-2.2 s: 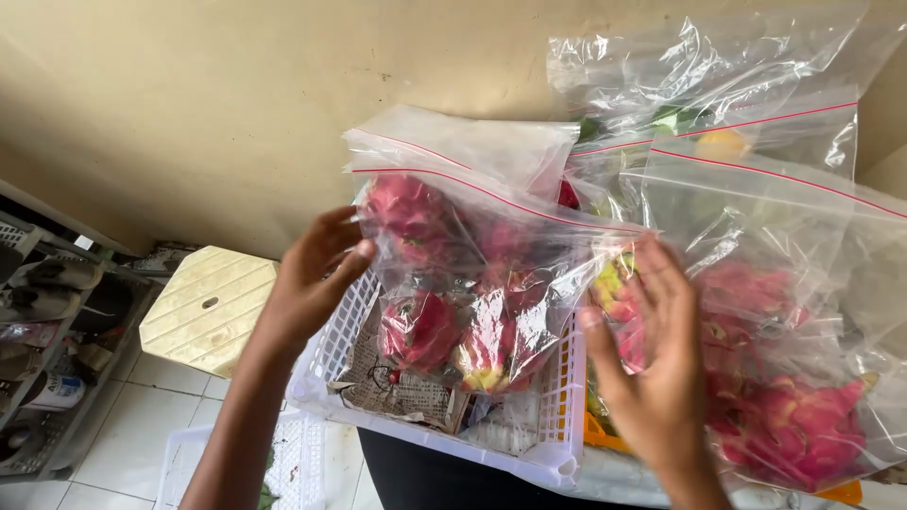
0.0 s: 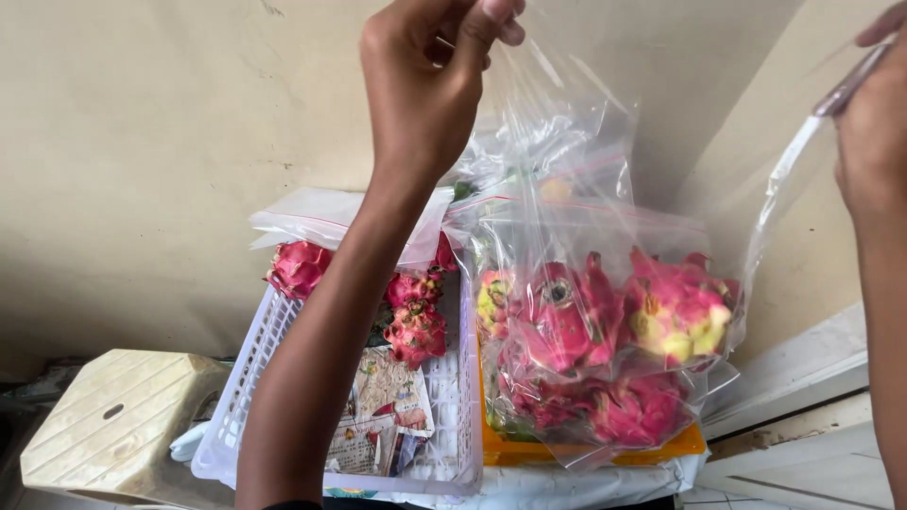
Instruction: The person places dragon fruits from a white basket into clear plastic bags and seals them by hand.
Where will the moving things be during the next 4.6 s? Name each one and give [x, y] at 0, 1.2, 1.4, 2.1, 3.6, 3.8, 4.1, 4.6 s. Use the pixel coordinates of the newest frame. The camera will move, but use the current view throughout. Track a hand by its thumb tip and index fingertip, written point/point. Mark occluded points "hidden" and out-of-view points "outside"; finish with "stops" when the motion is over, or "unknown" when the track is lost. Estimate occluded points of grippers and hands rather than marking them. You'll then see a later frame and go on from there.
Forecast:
clear zip bag of two dragon fruits: [616, 241] [586, 186] [585, 184] [587, 181] [578, 180] stops
clear zip bag with red seal: [340, 221] [340, 221] [340, 221] [340, 221] [377, 191] [381, 177] [387, 178] [391, 192]
stack of empty clear zip bags: [347, 227] [347, 227] [347, 227] [347, 227] [347, 227] [394, 181] [401, 181] [402, 200]
left hand: outside/[516, 14] [498, 18]/[500, 26] [451, 17]/[455, 39] [461, 29]/[470, 31] [369, 223]/[358, 228] [383, 229]/[373, 223] [379, 226]/[383, 222] [389, 229]/[398, 231]
right hand: outside/[861, 36] [538, 36]/[536, 41] [668, 105]/[678, 88] unknown

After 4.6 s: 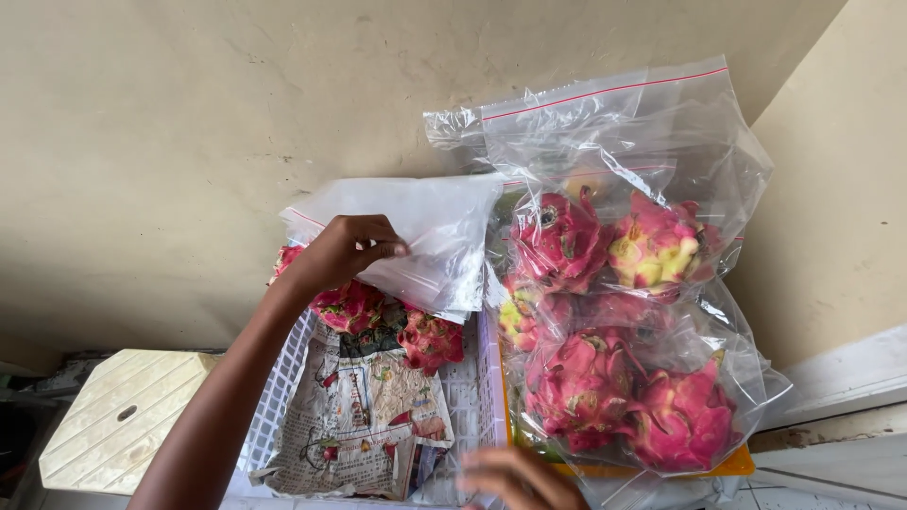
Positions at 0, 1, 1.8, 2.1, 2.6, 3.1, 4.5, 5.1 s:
clear zip bag with red seal: [404, 238] [276, 196] [323, 269] [256, 350] [337, 323] [350, 354] [408, 366] [424, 382]
stack of empty clear zip bags: [418, 244] [375, 224] [380, 214] stops
left hand: [401, 251]/[411, 251] [197, 152]/[206, 143] [316, 395]/[305, 399] [239, 478]/[253, 455] [426, 405]/[428, 401] [408, 401]/[408, 404] [388, 419]/[369, 358] [386, 400]/[382, 407]
right hand: outside/[454, 477] [402, 281]/[377, 243] [338, 426]/[377, 411] [358, 506]/[349, 396] [444, 438]/[469, 355] [491, 384]/[474, 381] [465, 396]/[460, 317] [446, 358]/[459, 382]

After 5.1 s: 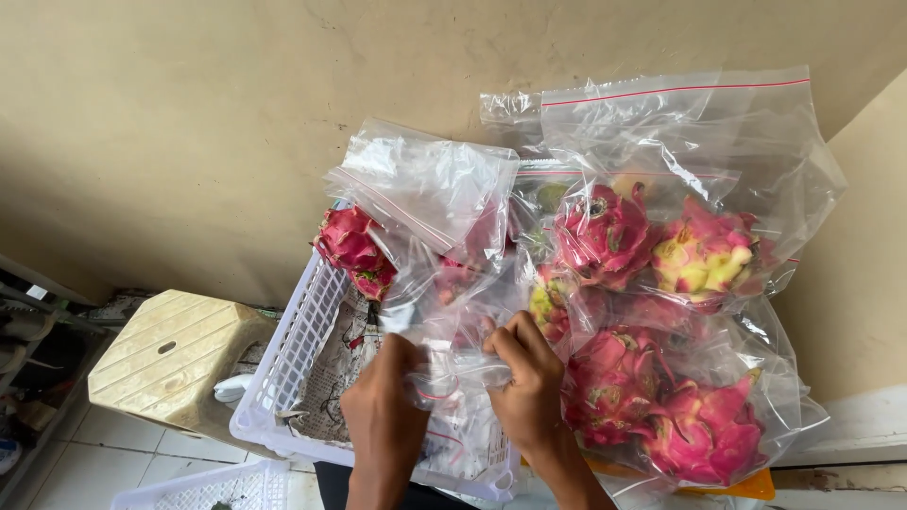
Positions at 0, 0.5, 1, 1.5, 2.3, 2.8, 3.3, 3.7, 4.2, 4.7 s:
clear zip bag with red seal: [453, 354] [444, 350] [448, 356] [445, 360] [427, 349] [433, 349] [410, 379] [406, 386] [403, 360] [406, 375]
left hand: [416, 364]/[412, 369] [435, 408]/[434, 340] [437, 379]/[413, 340] [422, 359]/[414, 386] [460, 391]/[442, 319] [377, 347]/[372, 335] [332, 370]/[361, 348] [358, 393]/[355, 382] [341, 348]/[368, 331] [360, 367]/[353, 354]
right hand: [481, 331]/[492, 355] [469, 352]/[465, 333] [473, 353]/[492, 320] [491, 364]/[482, 358] [476, 333]/[473, 297] [492, 341]/[491, 267] [465, 340]/[443, 330] [469, 373]/[454, 355] [462, 371]/[451, 344] [469, 363]/[451, 336]

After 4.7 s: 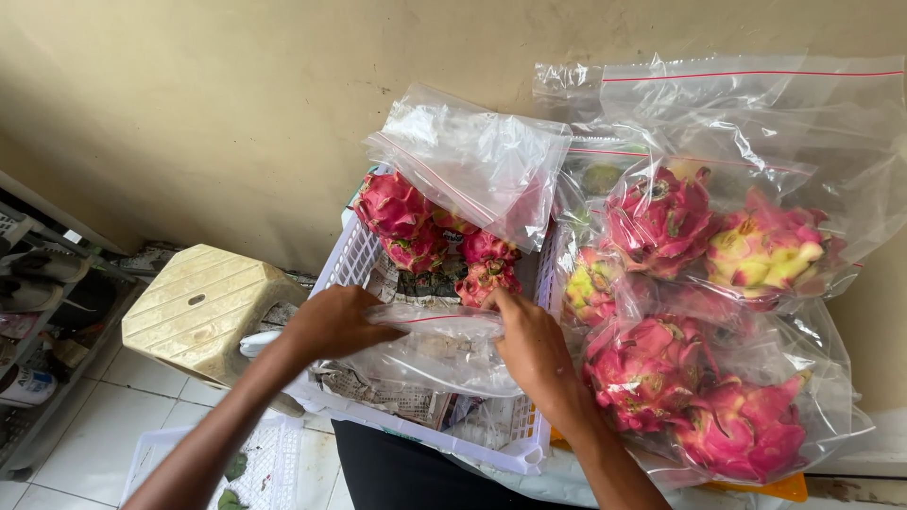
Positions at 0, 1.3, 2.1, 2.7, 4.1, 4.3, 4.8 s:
clear zip bag with red seal: [439, 350] [452, 344] [425, 346] [423, 330] [418, 355] stops
left hand: [396, 338]/[388, 325] [400, 280]/[415, 300] [376, 319]/[389, 286] [375, 312]/[392, 277] [407, 320]/[387, 323] [394, 317]/[374, 322] [391, 314]/[379, 313]
right hand: [502, 343]/[486, 316] [409, 410]/[374, 362] [496, 357]/[476, 331] [481, 340]/[482, 311] [421, 400]/[410, 348] [421, 350]/[412, 338] [430, 396]/[445, 397]

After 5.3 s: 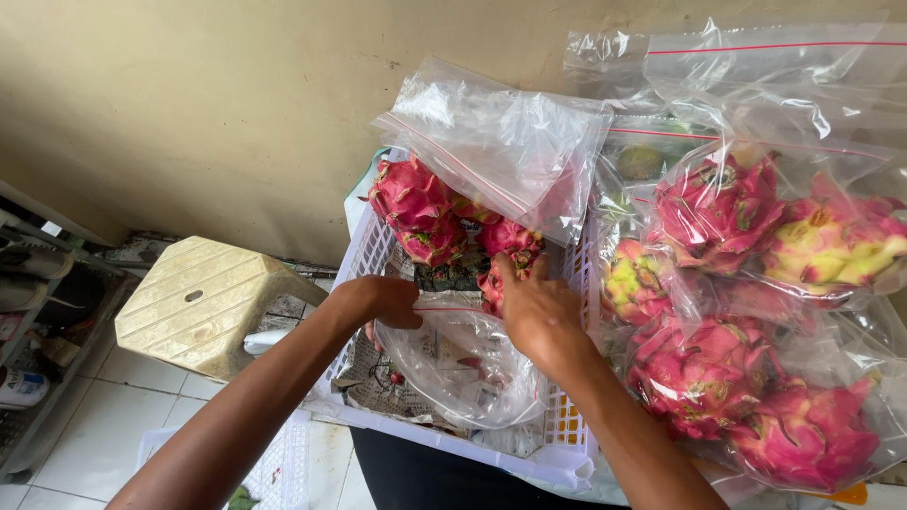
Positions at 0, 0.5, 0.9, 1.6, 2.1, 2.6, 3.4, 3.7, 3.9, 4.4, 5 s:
clear zip bag with red seal: [461, 366] [465, 378] [465, 364] [455, 351] [469, 343] [466, 340] [463, 346] [463, 349] stops
small pink dragon fruit: [507, 286] [507, 282] [471, 299] [486, 355] [504, 365] [505, 356] stops
large pink and yellow dragon fruit: [411, 194] [411, 194] [411, 194] [411, 194] [411, 194] [411, 194] [404, 188] [392, 207] [418, 247] [565, 275] [490, 291]
left hand: [423, 325]/[409, 307] [432, 353]/[410, 332] [430, 319]/[407, 328] [433, 323]/[408, 326] [431, 307]/[415, 320] [434, 312]/[414, 315] [430, 313]/[411, 306] [438, 333]/[421, 304] [444, 343]/[435, 312] [426, 347]/[417, 341] [435, 343]/[426, 324]
right hand: [514, 317]/[500, 265] [460, 309]/[499, 253] [438, 350]/[493, 277] [514, 402]/[461, 362] [521, 383]/[489, 348] [488, 361]/[475, 326] [395, 228]/[401, 155] [382, 251]/[381, 171] [374, 318]/[418, 199] [650, 247]/[496, 225] [464, 312]/[476, 270]

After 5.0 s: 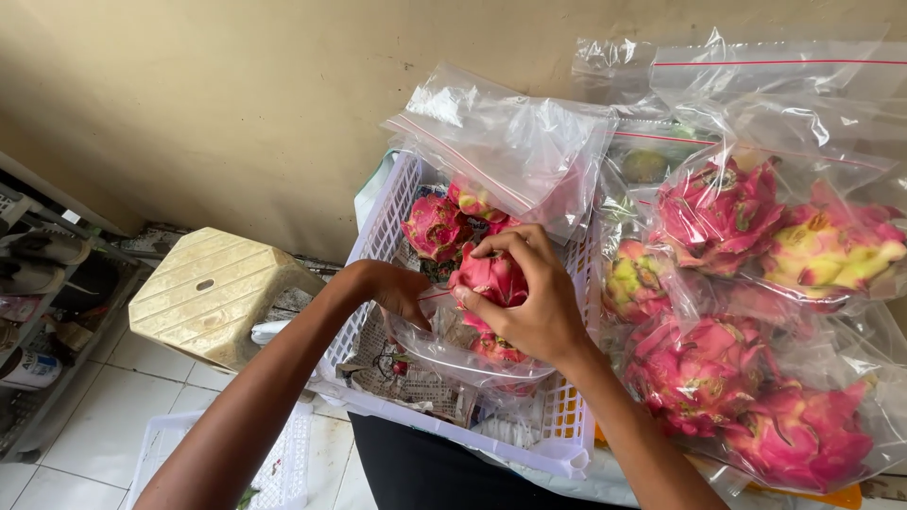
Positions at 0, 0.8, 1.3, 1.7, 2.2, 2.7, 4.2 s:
clear zip bag with red seal: [465, 347] [463, 335] [457, 335] [457, 333] [463, 332] [467, 332] [487, 346]
small pink dragon fruit: [499, 347] hidden hidden hidden hidden hidden [524, 350]
large pink and yellow dragon fruit: [492, 280] [448, 308] [440, 317] [433, 319] [443, 313] [440, 321] [443, 330]
left hand: [437, 333]/[429, 315] [419, 326]/[414, 304] [422, 295]/[428, 276] [411, 288]/[408, 280] [408, 278]/[406, 276] [417, 288]/[416, 274] [411, 297]/[432, 285]
right hand: [465, 297]/[478, 257] [447, 356]/[465, 301] [467, 357]/[443, 330] [474, 352]/[437, 303] [476, 368]/[471, 297] [487, 353]/[476, 313] [559, 331]/[590, 267]

